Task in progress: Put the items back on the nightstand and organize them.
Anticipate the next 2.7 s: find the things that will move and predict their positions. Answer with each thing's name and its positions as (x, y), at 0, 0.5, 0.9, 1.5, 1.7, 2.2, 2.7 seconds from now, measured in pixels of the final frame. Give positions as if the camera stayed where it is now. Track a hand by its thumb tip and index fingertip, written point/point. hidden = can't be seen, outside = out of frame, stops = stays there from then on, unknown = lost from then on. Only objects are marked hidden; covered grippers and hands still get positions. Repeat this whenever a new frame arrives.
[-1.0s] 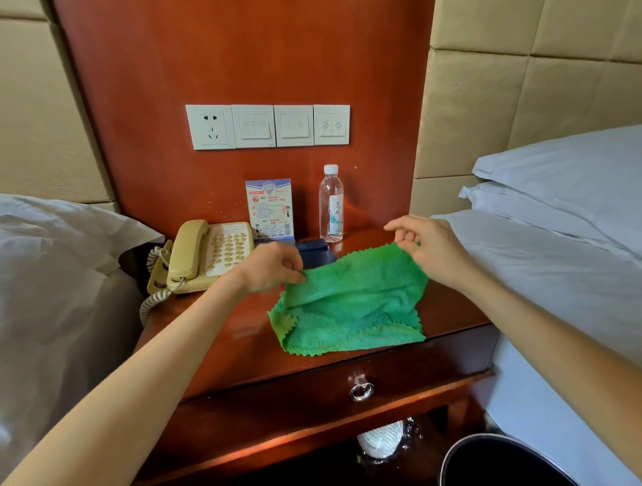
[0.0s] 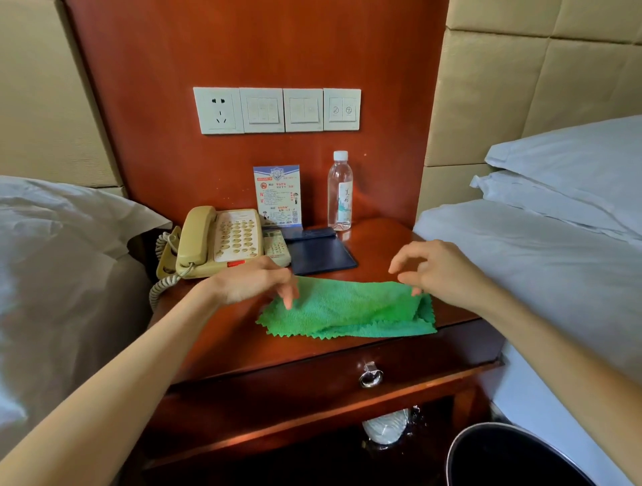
green cleaning cloth: (347, 308) (349, 305) (341, 303) (380, 307) (438, 325) (479, 453) (455, 470)
left hand: (296, 283)/(293, 307) (305, 281)/(303, 272) (278, 299)/(288, 304) (328, 299)/(333, 291) (391, 319)/(395, 309) (434, 432)/(454, 433) (403, 443)/(414, 439)
right hand: (398, 275)/(392, 274) (401, 304)/(398, 294) (414, 305)/(400, 306) (421, 308)/(432, 304) (488, 318)/(494, 304) (523, 432)/(524, 430) (493, 464)/(493, 463)

